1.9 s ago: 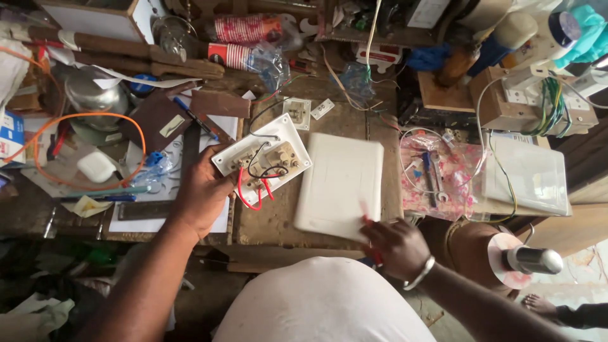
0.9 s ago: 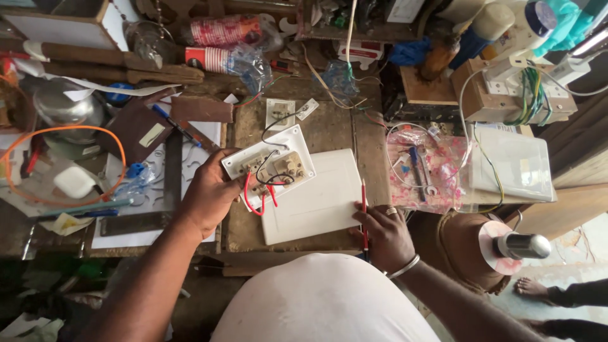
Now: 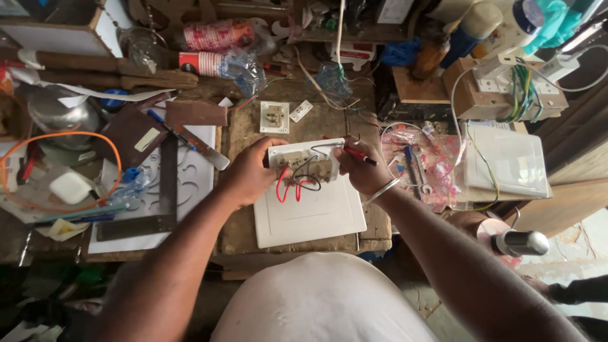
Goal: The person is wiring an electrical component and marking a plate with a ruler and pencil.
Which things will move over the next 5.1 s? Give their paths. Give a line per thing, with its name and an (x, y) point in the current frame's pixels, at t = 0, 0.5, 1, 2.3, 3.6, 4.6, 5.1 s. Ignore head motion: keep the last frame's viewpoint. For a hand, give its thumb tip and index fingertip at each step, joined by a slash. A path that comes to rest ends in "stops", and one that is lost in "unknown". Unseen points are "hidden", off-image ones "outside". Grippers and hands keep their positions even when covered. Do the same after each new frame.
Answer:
white switch socket panel with red and black wires: (306, 161) (309, 160) (308, 162) (311, 165) (309, 166) (315, 162) (321, 162)
white rectangular plastic plate: (309, 204) (307, 199) (306, 198) (309, 190) stops
red pencil: (355, 153) (349, 152) (348, 152) (385, 162) (374, 170) (376, 104) (239, 165)
left hand: (292, 171)/(288, 148) (304, 239)/(304, 212) (317, 250)/(314, 192) (319, 250)/(316, 190) (320, 250)/(301, 183) (325, 245)/(304, 183) (325, 232)/(309, 191)
right hand: (332, 152)/(336, 162) (339, 152)/(335, 154) (336, 152)/(336, 153) (382, 168)/(397, 149) (371, 168)/(367, 171) (379, 107)/(381, 101) (239, 163)/(222, 156)

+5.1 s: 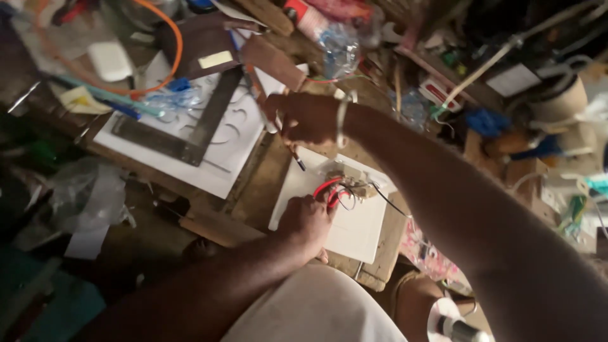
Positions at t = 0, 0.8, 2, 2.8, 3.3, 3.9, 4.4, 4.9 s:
red pencil: (283, 138) (280, 155) (281, 153) (470, 144) (411, 210) (400, 210) stops
left hand: (318, 243)/(325, 198) (324, 221)/(336, 191) (337, 209)/(322, 198) (338, 208)/(322, 204) (320, 255)/(334, 191) stops
right hand: (285, 135)/(273, 119) (281, 155)/(273, 150) (284, 154)/(269, 146) (465, 158)/(471, 141) (409, 211)/(409, 212) (399, 211)/(396, 210) stops

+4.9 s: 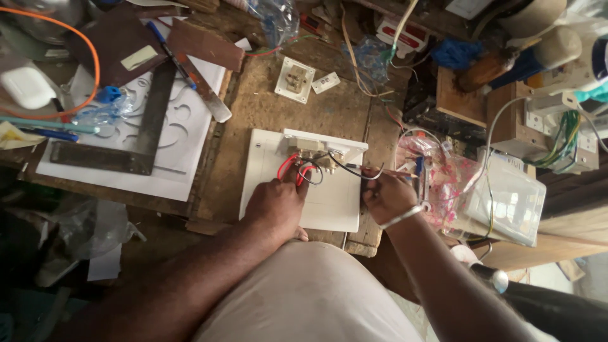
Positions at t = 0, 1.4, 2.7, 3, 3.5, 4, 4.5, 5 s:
red pencil: (382, 170) (233, 146) (230, 144) (228, 144) (229, 146) (444, 85) (402, 172) (385, 174)
left hand: (299, 238)/(301, 165) (296, 227)/(303, 173) (297, 225)/(305, 176) (298, 226)/(305, 177) (298, 229)/(304, 178) (312, 191)/(297, 189) (296, 234)/(301, 171) (297, 242)/(304, 169)
right hand: (376, 172)/(374, 170) (239, 148)/(217, 139) (240, 147)/(223, 141) (238, 147)/(220, 141) (238, 150)/(215, 141) (434, 114)/(440, 63) (401, 174)/(405, 173) (377, 178)/(377, 174)

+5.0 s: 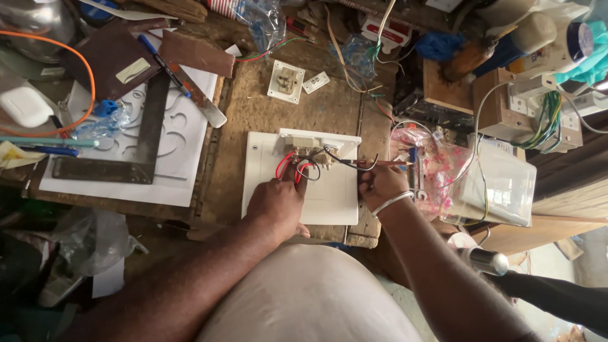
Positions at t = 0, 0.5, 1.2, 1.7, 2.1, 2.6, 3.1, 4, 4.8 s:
red pencil: (378, 162) (374, 162) (391, 194) (377, 190) (370, 186) (364, 185) (362, 187) (378, 188) (307, 197)
left hand: (300, 236)/(300, 165) (301, 237)/(299, 167) (299, 235)/(303, 163) (302, 238)/(302, 167) (303, 238)/(297, 175) (305, 238)/(301, 169) (303, 237)/(301, 169) (302, 238)/(300, 168) (307, 231)/(292, 199)
right hand: (371, 167)/(370, 163) (369, 166)/(372, 163) (382, 192)/(371, 187) (367, 184)/(361, 180) (351, 179)/(349, 177) (344, 177)/(344, 177) (346, 177)/(346, 178) (359, 181)/(358, 182) (295, 191)/(293, 183)

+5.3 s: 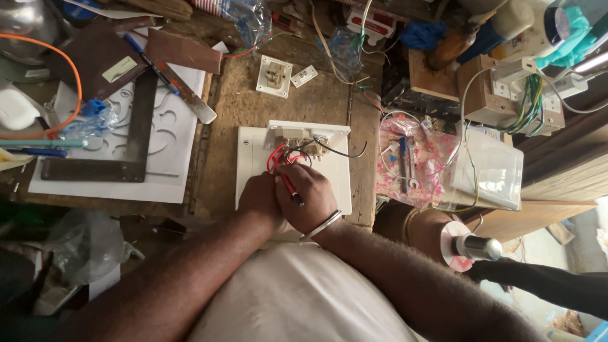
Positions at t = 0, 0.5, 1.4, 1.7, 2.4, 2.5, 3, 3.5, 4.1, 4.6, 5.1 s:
white switch socket panel with red and black wires: (306, 139) (308, 139) (307, 139) (308, 139) (309, 140) (309, 139) (308, 139) (307, 138) (303, 138) (296, 113) (280, 81)
red pencil: (290, 185) (290, 187) (295, 186) (295, 187) (294, 188) (293, 186) (295, 189) (300, 188) (357, 114) (348, 107) (332, 69)
left hand: (286, 195)/(278, 192) (290, 200)/(284, 192) (291, 198)/(282, 191) (288, 193)/(283, 192) (297, 206)/(285, 196) (293, 200)/(284, 195) (300, 218)/(287, 197) (298, 228)/(285, 201) (297, 233)/(289, 158) (282, 216)/(279, 179) (132, 197)/(119, 163)
right hand: (278, 179)/(278, 169) (280, 182)/(278, 171) (283, 181)/(280, 171) (283, 180)/(282, 171) (282, 182)/(280, 173) (281, 182)/(279, 173) (282, 181)/(280, 172) (290, 182)/(288, 175) (357, 132)/(360, 97) (334, 113)/(333, 108) (319, 77)/(317, 62)

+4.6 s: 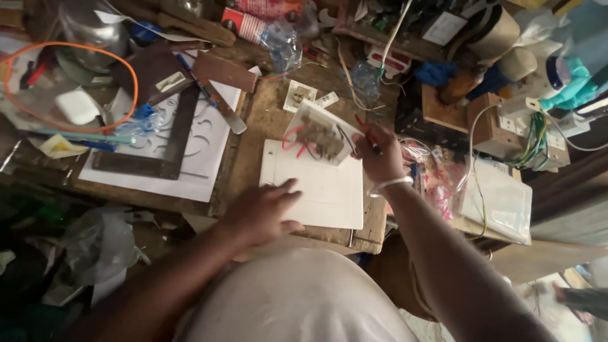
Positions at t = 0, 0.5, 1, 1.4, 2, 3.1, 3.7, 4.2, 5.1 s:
white switch socket panel with red and black wires: (321, 135) (308, 107) (310, 112) stops
white rectangular plastic plate: (313, 184) (313, 184) (312, 184) (298, 192) (295, 193) (294, 198) stops
red pencil: (368, 134) (355, 101) (366, 169) (347, 192) (346, 193) (347, 200) (350, 206) (361, 235) (352, 245)
metal try square ruler: (178, 137) (178, 137) (185, 138) (259, 177) (306, 202) (312, 208) stops
left hand: (299, 229)/(298, 193) (165, 197)/(160, 165) (167, 180)/(162, 156) (252, 235)/(249, 209) (283, 249)/(301, 228) (292, 267)/(311, 212) (297, 267)/(311, 211) (291, 267)/(311, 211) (288, 262)/(310, 211)
right hand: (355, 138)/(353, 134) (342, 106)/(341, 93) (348, 209)/(360, 172) (318, 240)/(341, 188) (320, 239)/(338, 189) (322, 247)/(340, 193) (328, 241)/(344, 199) (350, 232)/(350, 224) (341, 239)/(340, 233)

